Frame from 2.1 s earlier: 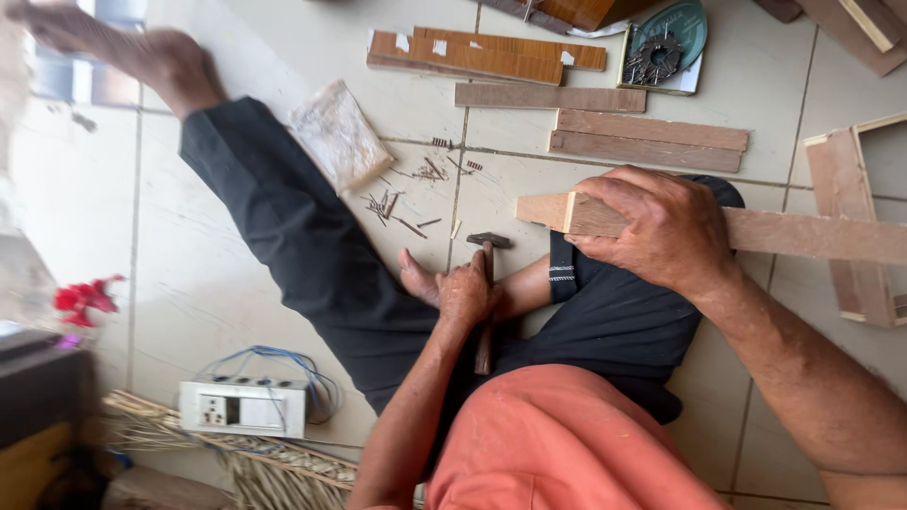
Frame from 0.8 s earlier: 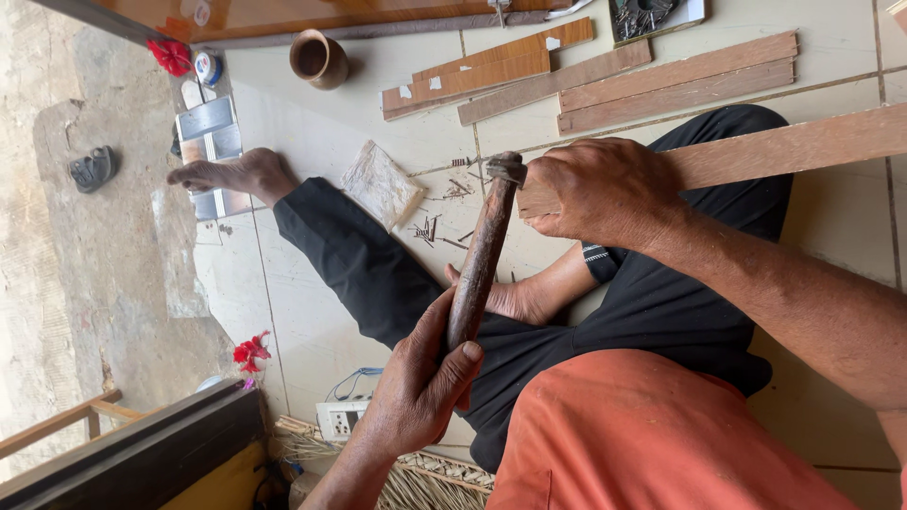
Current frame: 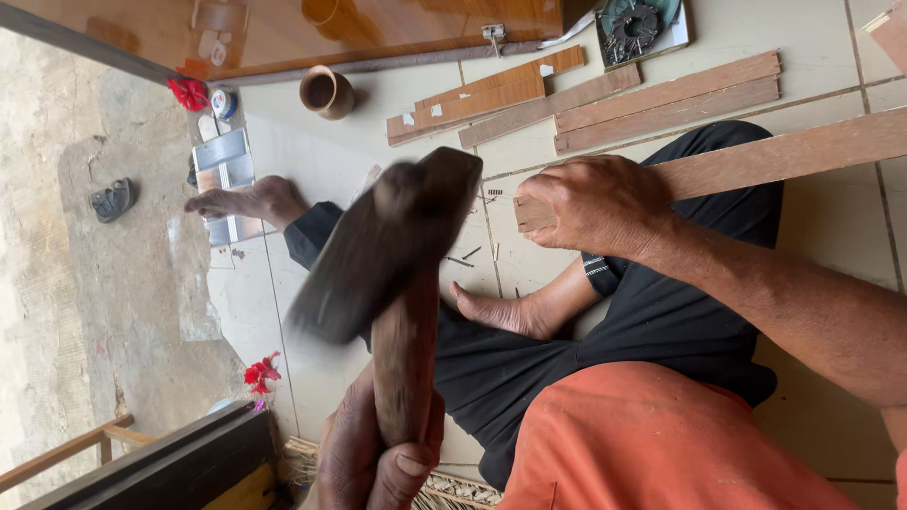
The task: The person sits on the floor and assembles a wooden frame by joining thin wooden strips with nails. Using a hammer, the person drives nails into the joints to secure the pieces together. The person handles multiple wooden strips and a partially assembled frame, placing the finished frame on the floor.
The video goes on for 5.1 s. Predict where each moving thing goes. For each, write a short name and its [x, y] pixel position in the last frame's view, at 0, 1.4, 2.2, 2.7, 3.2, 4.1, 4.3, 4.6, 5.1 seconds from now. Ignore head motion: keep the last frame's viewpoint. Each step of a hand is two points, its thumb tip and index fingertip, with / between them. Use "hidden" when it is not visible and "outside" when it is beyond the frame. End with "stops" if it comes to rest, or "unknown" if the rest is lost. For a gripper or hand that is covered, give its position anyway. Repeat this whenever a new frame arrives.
wooden-handled hammer: [404, 305] [487, 166] [513, 125] [505, 126] [519, 120] [525, 114] [525, 113] [522, 112] [516, 123]
wooden frame with black patch: [730, 166] [686, 169] [579, 168] [568, 168] [569, 166] [572, 165] [571, 166] [568, 166] [575, 167]
left hand: [446, 364]/[443, 300] [533, 231]/[502, 193] [554, 210]/[521, 160] [546, 207]/[513, 159] [552, 205]/[521, 156] [553, 205]/[522, 156] [553, 205]/[521, 156] [549, 206]/[520, 155] [549, 212]/[514, 162]
right hand: [526, 241]/[526, 195] [557, 215]/[546, 173] [564, 197]/[544, 151] [564, 199]/[544, 149] [564, 200]/[541, 148] [571, 199]/[550, 143] [570, 200]/[549, 143] [568, 202]/[546, 143] [559, 206]/[540, 155]

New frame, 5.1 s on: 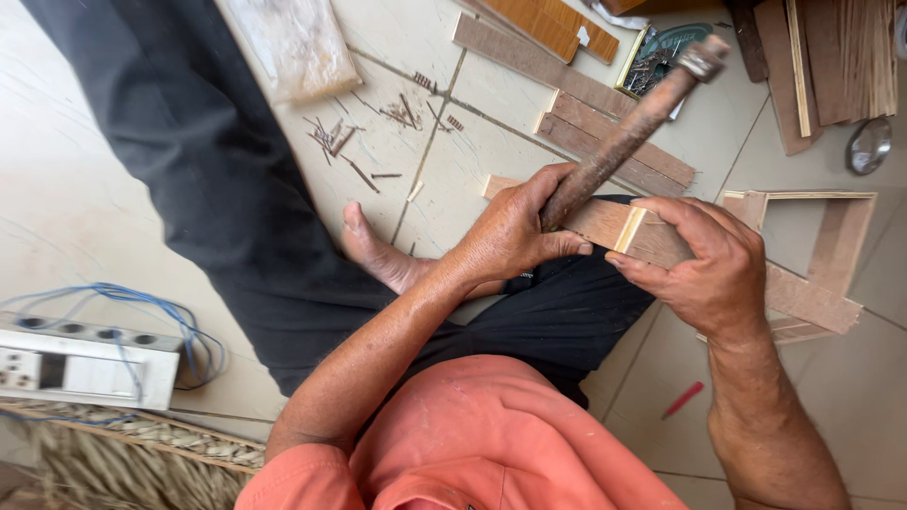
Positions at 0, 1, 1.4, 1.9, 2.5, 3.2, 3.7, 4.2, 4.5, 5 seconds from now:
wooden-handled hammer: [626, 139] [582, 326] [647, 294] [649, 221] [800, 196] [701, 252] [708, 201] [825, 209] [740, 146] [575, 148]
wooden frame with black patch: [663, 241] [729, 306] [715, 296] [729, 297] [731, 299] [727, 296] [733, 298] [739, 300] [740, 301] [661, 252]
left hand: [589, 253]/[577, 168] [553, 432]/[517, 349] [585, 399]/[581, 327] [632, 242]/[579, 192] [755, 268]/[770, 170] [698, 246]/[711, 143] [652, 253]/[637, 179] [738, 290]/[747, 202] [617, 234]/[680, 132] [550, 259]/[560, 205]
right hand: [607, 258]/[642, 201] [633, 225]/[635, 206] [623, 219]/[633, 203] [642, 217]/[646, 209] [640, 213]/[643, 211] [637, 215]/[641, 208] [640, 215]/[641, 209] [641, 218]/[641, 205] [647, 214]/[644, 210] [683, 199]/[668, 182]

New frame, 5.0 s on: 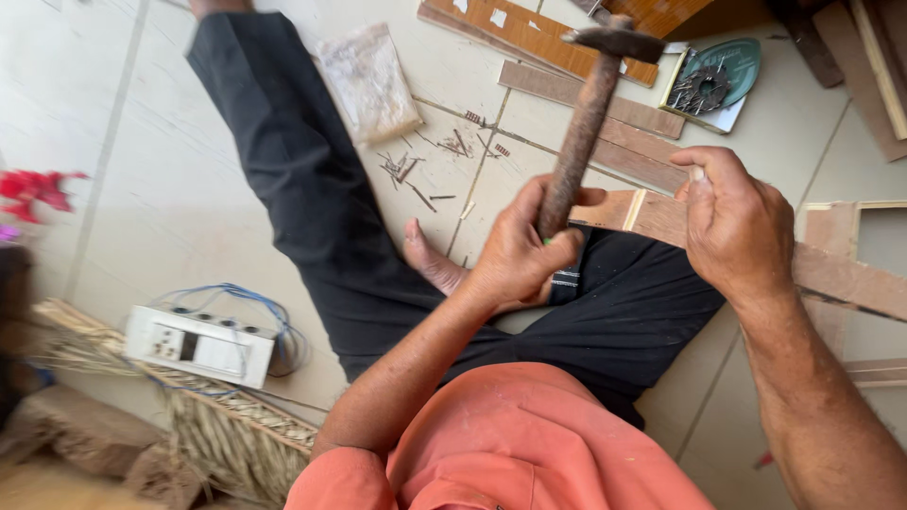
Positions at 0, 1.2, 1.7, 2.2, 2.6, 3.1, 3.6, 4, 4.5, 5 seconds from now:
wooden-handled hammer: [581, 135] [645, 162] [556, 259] [553, 286] [572, 288] [536, 278] [545, 228] [607, 179] [625, 182] [575, 279]
wooden frame with black patch: [680, 227] [794, 269] [799, 295] [788, 297] [788, 296] [793, 301] [780, 286] [673, 233] [790, 277] [805, 296]
left hand: [566, 238]/[573, 188] [604, 264]/[599, 202] [519, 356]/[511, 290] [526, 363]/[518, 298] [538, 376]/[535, 307] [523, 387]/[513, 300] [521, 326]/[516, 262] [583, 286]/[574, 207] [587, 287]/[586, 212] [538, 369]/[527, 299]
right hand: [695, 172]/[679, 159] [665, 199]/[655, 196] [652, 202]/[649, 172] [644, 211]/[638, 178] [644, 207]/[637, 178] [648, 206]/[643, 181] [674, 196]/[658, 174] [702, 188]/[676, 175] [678, 191]/[662, 166] [657, 202]/[651, 176]

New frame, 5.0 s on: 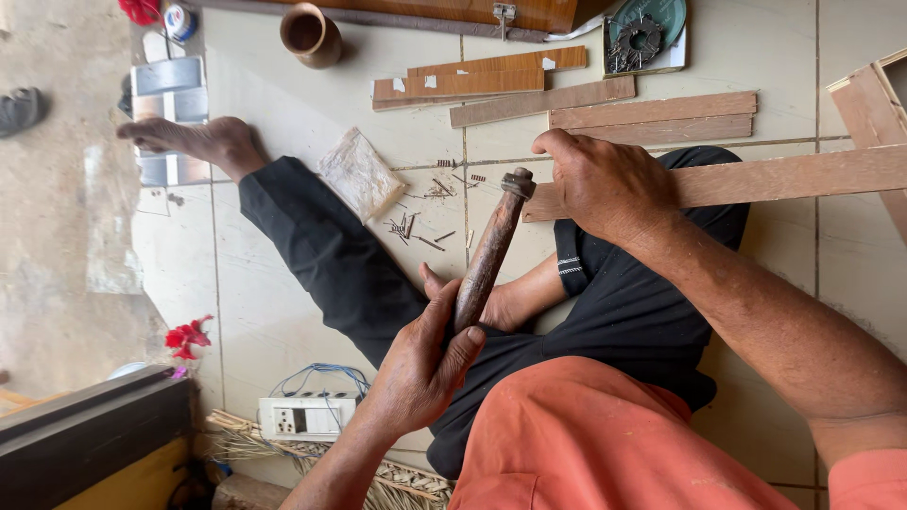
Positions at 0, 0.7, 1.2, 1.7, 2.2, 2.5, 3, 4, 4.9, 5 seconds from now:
wooden-handled hammer: [489, 255] [392, 281] [407, 277] [479, 261] [469, 209] [489, 165] [538, 121] [534, 125] [538, 115] [541, 104]
wooden frame with black patch: [737, 181] [725, 182] [723, 179] [733, 180] [697, 180] [583, 178] [598, 162] [664, 158] stops
left hand: [475, 338]/[465, 286] [426, 366]/[416, 284] [445, 326]/[440, 260] [455, 325]/[445, 279] [501, 270]/[475, 234] [527, 235]/[486, 191] [564, 203]/[518, 157] [569, 198]/[521, 159] [568, 188]/[527, 147] [568, 187]/[529, 142]
right hand: [559, 162]/[545, 144] [556, 160]/[545, 148] [557, 158]/[545, 145] [557, 160]/[549, 150] [542, 198]/[540, 152] [545, 212]/[541, 166] [556, 228]/[568, 188] [560, 206]/[556, 155] [558, 194]/[559, 142] [561, 195]/[560, 139]

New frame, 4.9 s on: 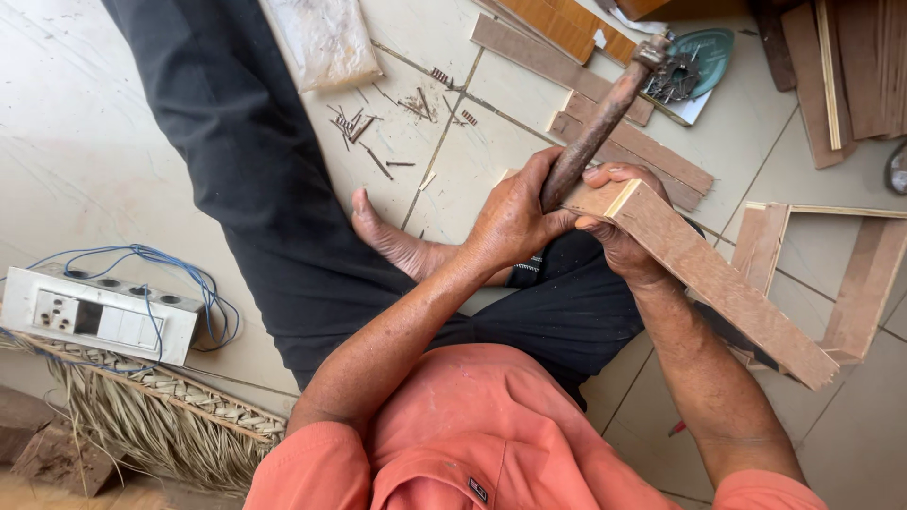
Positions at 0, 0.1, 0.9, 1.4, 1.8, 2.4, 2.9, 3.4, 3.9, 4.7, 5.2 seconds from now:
wooden-handled hammer: [598, 127] [609, 119] [596, 122] [497, 171] [532, 277] [448, 368] [315, 426] [501, 267] [520, 276] [384, 348] [525, 259]
wooden frame with black patch: [687, 259] [694, 260] [685, 242] [689, 287] [680, 296] [675, 297] [675, 294] [680, 300] [680, 299] [679, 307] [683, 306]
left hand: [580, 217]/[564, 150] [583, 217]/[571, 148] [581, 210]/[561, 148] [493, 252]/[481, 201] [503, 374]/[495, 295] [512, 400]/[522, 314] [477, 391]/[487, 321] [473, 373]/[478, 331] [471, 366]/[485, 326] [481, 367]/[487, 288] [485, 340]/[484, 256]
right hand: [584, 228]/[610, 174] [585, 229]/[614, 172] [591, 222]/[617, 175] [548, 225]/[577, 179] [529, 224]/[553, 180] [529, 224]/[548, 187] [528, 219]/[549, 182] [537, 213]/[553, 182] [535, 211]/[555, 186] [531, 221]/[550, 194] [535, 224]/[558, 193]

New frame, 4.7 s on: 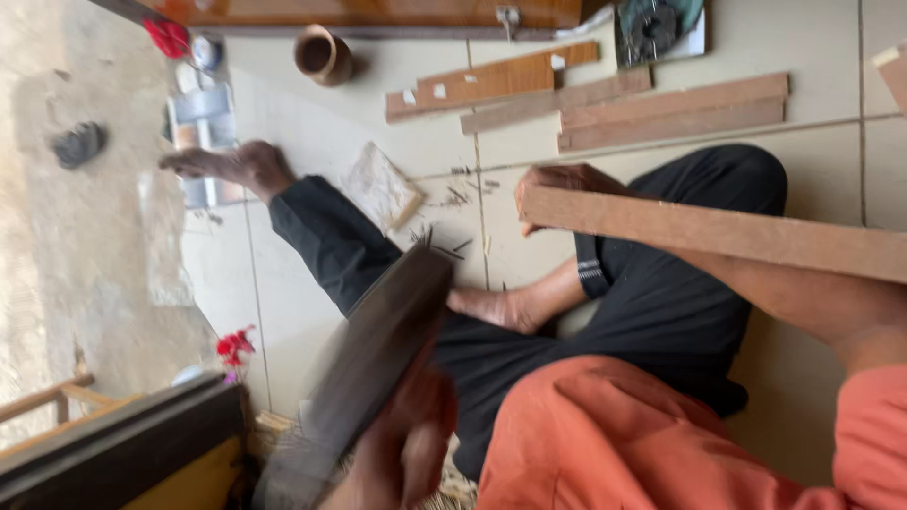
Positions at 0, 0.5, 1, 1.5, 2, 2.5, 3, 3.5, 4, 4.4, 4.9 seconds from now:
wooden-handled hammer: [380, 368] [479, 271] [493, 276] [520, 260] stops
wooden frame with black patch: [723, 232] [728, 229] [680, 196] [628, 179] [663, 207] [718, 184] [768, 214] [723, 218] [791, 164] outside outside
left hand: [460, 362]/[446, 305] [457, 342]/[442, 284] [511, 295]/[505, 286] [542, 274]/[521, 239] [565, 231]/[532, 177] [530, 249]/[531, 214] [597, 296]/[608, 271] [651, 315]/[684, 301] [690, 333]/[734, 326] [588, 290]/[597, 263] [588, 294]/[593, 267]
right hand: [523, 234]/[520, 207] [529, 234]/[527, 203] [548, 219]/[544, 169] [561, 222]/[569, 158] [778, 191]/[754, 171] [754, 224]/[733, 160] [801, 224]/[789, 178] [805, 271]/[813, 261] [817, 310]/[867, 284] outside outside

